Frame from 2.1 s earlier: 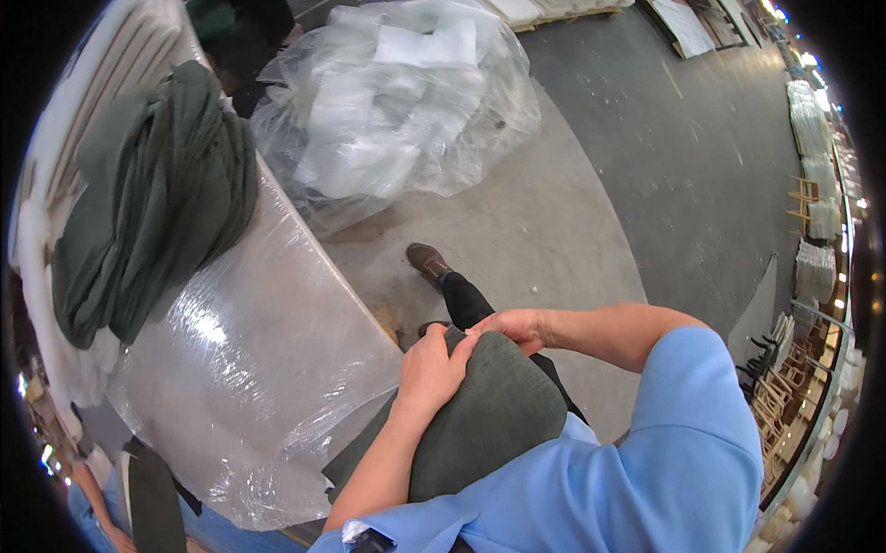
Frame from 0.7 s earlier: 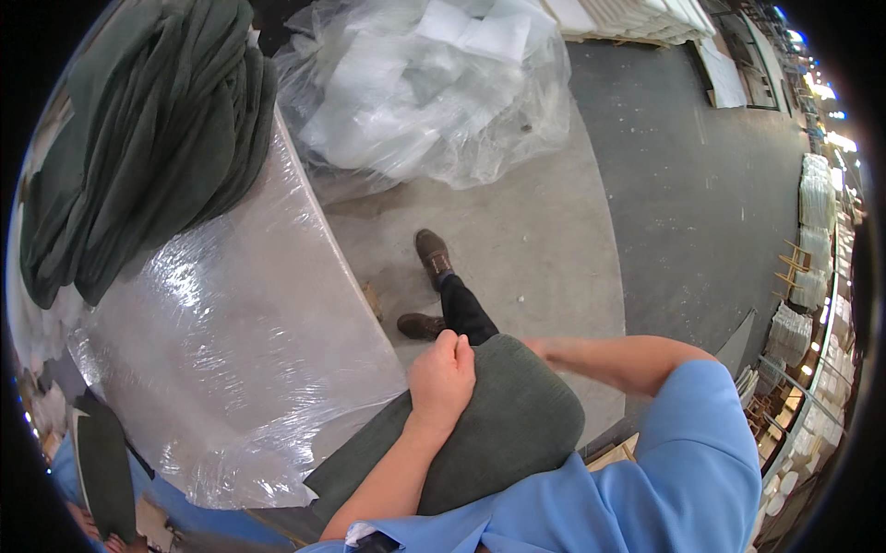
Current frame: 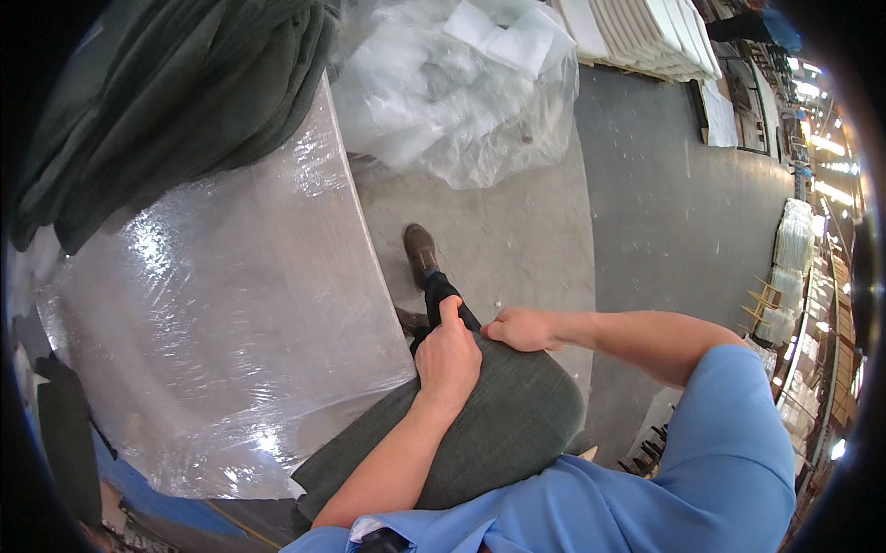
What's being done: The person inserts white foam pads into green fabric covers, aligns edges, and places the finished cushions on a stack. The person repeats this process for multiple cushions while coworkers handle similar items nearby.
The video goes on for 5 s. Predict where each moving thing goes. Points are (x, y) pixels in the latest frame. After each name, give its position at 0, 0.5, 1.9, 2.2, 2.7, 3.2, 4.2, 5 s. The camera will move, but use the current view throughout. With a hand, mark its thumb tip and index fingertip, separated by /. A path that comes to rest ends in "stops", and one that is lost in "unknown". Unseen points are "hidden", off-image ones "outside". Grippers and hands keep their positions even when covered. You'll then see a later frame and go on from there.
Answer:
green covered cushion with white tag: (478, 431) (443, 420) (415, 410) (387, 404) (383, 398) (388, 394) (364, 420) (301, 498)
left hand: (460, 323)/(454, 305) (435, 304)/(436, 294) (416, 329)/(393, 317) (338, 415)/(312, 406) (301, 431)/(298, 428) (291, 415)/(293, 420) (292, 425)/(290, 422) (314, 495)/(318, 475)
right hand: (479, 335)/(485, 347) (491, 332)/(458, 356) (450, 327)/(419, 347) (437, 301)/(411, 309) (372, 318)/(373, 290) (365, 309)/(369, 295) (477, 429)/(423, 419) (308, 505)/(248, 471)

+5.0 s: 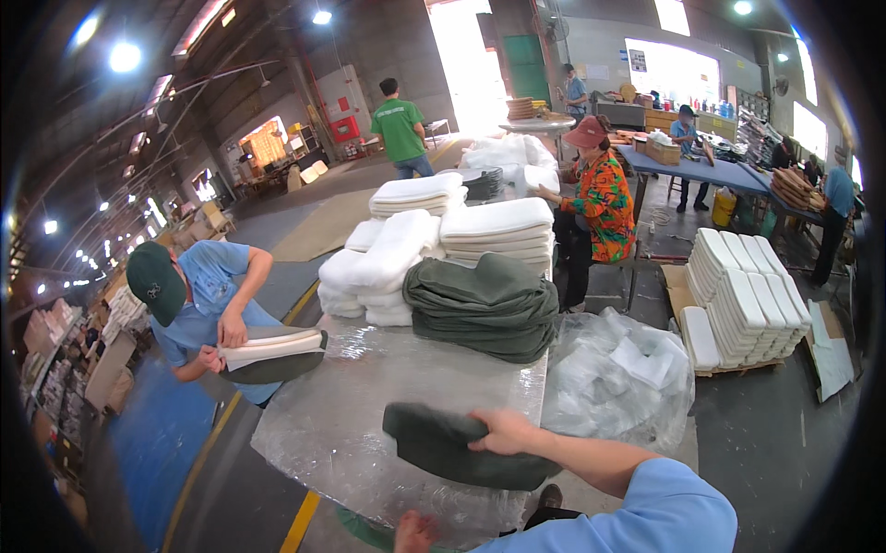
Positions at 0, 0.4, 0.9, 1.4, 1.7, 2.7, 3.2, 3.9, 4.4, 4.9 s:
green covered cushion with white tag: (464, 448) (477, 404) (536, 412) (519, 402) (506, 406) (517, 391) (503, 400) (456, 417) (467, 430) (458, 439)
left hand: (415, 508)/(432, 503) (436, 441)/(429, 436) (466, 444)/(470, 451) (449, 436)/(449, 444) (442, 439)/(440, 446) (456, 433)/(448, 441) (440, 437)/(434, 446) (398, 458)/(396, 468) (412, 468)/(411, 479) (412, 465)/(405, 472)
right hand: (468, 447)/(466, 417) (494, 407)/(495, 390) (549, 425)/(538, 424) (531, 420)/(519, 419) (521, 428)/(511, 436) (557, 412)/(544, 425) (529, 421)/(520, 436) (486, 435)/(493, 455) (502, 458)/(507, 462) (551, 418)/(546, 423)

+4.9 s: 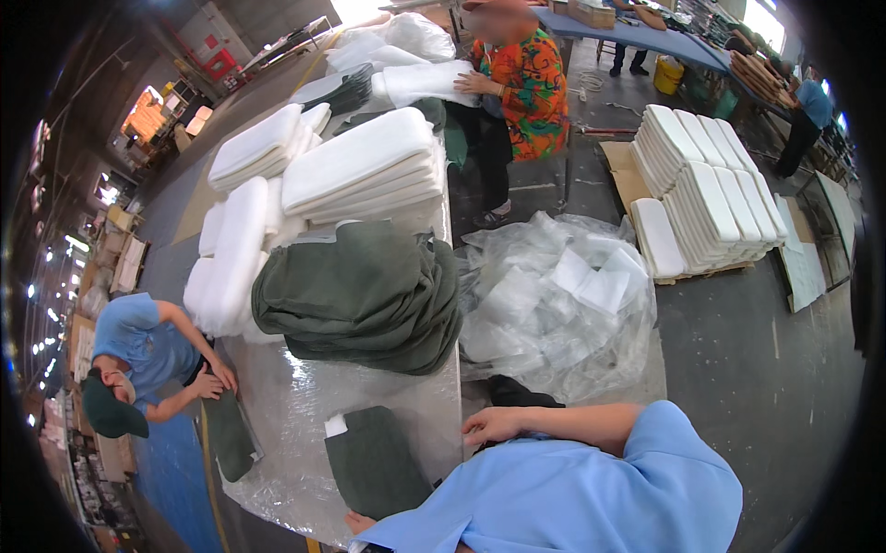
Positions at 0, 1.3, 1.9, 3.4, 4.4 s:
green covered cushion with white tag: (374, 465) hidden hidden (333, 309) (333, 309)
green covered cushion: (404, 112) (404, 112) (404, 112) (378, 133) hidden
white foam pad: (424, 87) (424, 87) (471, 69) (396, 16) (389, 60)
white batting sheet: (428, 82) (428, 82) (472, 58) (389, 4) (389, 58)
left hand: (341, 505)/(340, 508) (354, 241)/(344, 236) (325, 215)/(321, 212) (369, 138)/(368, 150) (301, 128)/(290, 142)
right hand: (463, 445)/(463, 436) (548, 202)/(553, 212) (506, 138)/(508, 148) (459, 79)/(455, 96) (418, 116)/(419, 126)

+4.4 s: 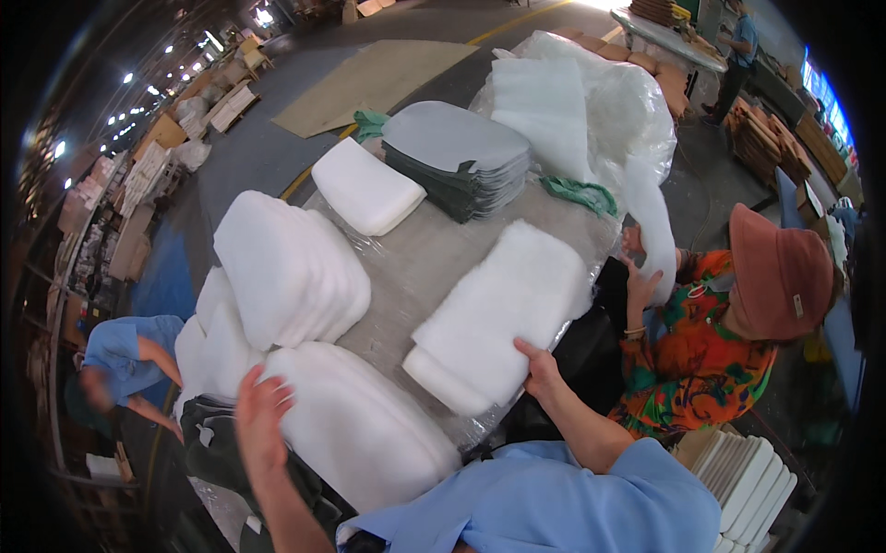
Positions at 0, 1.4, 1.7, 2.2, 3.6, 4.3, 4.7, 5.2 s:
white foam pad: (491, 326) (485, 297) stops
white batting sheet: (501, 311) (505, 310) (545, 357) (544, 393) (498, 343) (495, 334) (494, 326) (491, 320)
left hand: (267, 386)/(261, 366) (454, 341)/(456, 325) (457, 420)/(483, 400) (452, 434)/(472, 423) (404, 339)/(409, 339) (424, 331)/(426, 330) (400, 317)/(407, 320) (392, 311)/(393, 321)
right hand: (513, 337)/(512, 331) (573, 255)/(580, 257) (592, 315)/(602, 264) (617, 378)/(614, 373) (561, 293)/(556, 289) (541, 295)/(555, 296) (568, 246)/(571, 248) (563, 237)/(571, 243)

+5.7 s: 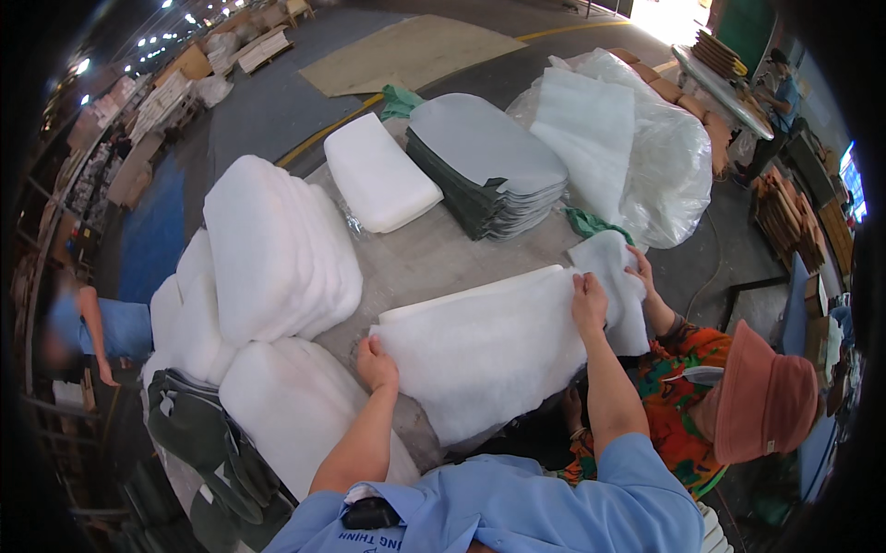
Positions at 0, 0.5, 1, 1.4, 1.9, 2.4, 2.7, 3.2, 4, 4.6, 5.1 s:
white foam pad: (479, 328) (479, 328) (479, 328) (479, 328) (479, 328) (479, 328) (479, 328) (479, 328) (479, 328) (479, 328) (496, 333)
left hand: (371, 332)/(374, 339) (371, 327)/(374, 336) (376, 331)/(382, 334) (376, 332)/(377, 327) (379, 345)/(383, 331) (469, 348)/(466, 319) (475, 364)/(467, 324) (452, 352)/(421, 314) (401, 341)/(376, 330) (453, 385)/(431, 341) (450, 320)/(428, 291)
right hand: (577, 272)/(582, 282) (577, 272)/(582, 283) (571, 278)/(574, 289) (572, 273)/(575, 274) (569, 272)/(568, 289) (479, 335)/(480, 307) (474, 335)/(476, 300) (496, 320)/(504, 291) (548, 297)/(569, 271) (471, 372)/(476, 328) (572, 323)/(592, 317)

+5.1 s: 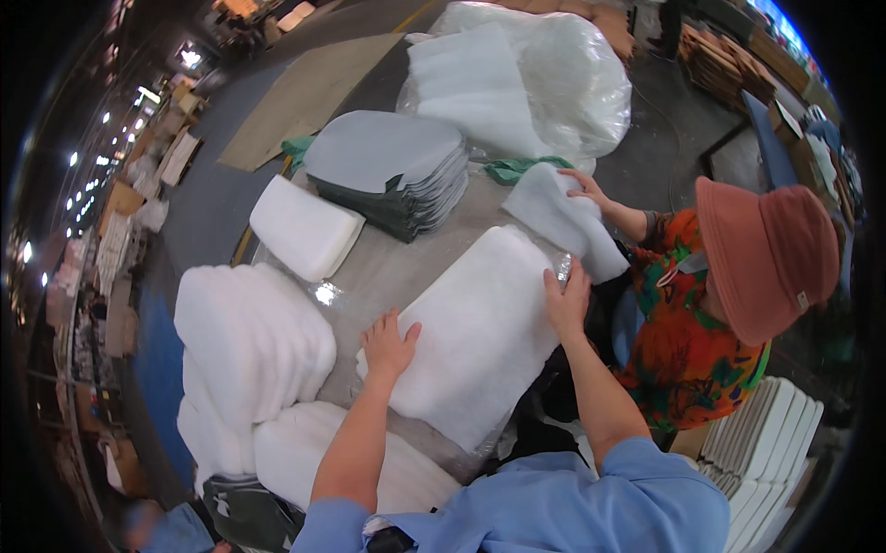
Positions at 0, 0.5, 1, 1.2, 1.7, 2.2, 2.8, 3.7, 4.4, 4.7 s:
white foam pad: (464, 321) (474, 333) (471, 329) (471, 329) (471, 329) (471, 329) (471, 329) (471, 329) (476, 335) (487, 331)
white batting sheet: (471, 335) (485, 330) (484, 327) (484, 327) (484, 327) (484, 327) (484, 327) (484, 327) (489, 333) (498, 330)
left hand: (422, 328)/(394, 309) (436, 347)/(405, 326) (483, 350)/(457, 317) (486, 350)/(458, 315) (488, 354)/(459, 319) (495, 353)/(473, 313) (506, 359)/(492, 320) (524, 386)/(521, 343) (439, 327)/(432, 338) (459, 322)/(461, 323)
right hand: (539, 276)/(559, 259) (491, 269)/(501, 235) (492, 311)/(508, 274) (498, 299)/(515, 266) (466, 270)/(487, 235) (473, 315)/(483, 273) (501, 328)/(510, 294) (518, 372)/(529, 338) (524, 338)/(533, 308) (526, 311)/(530, 282)

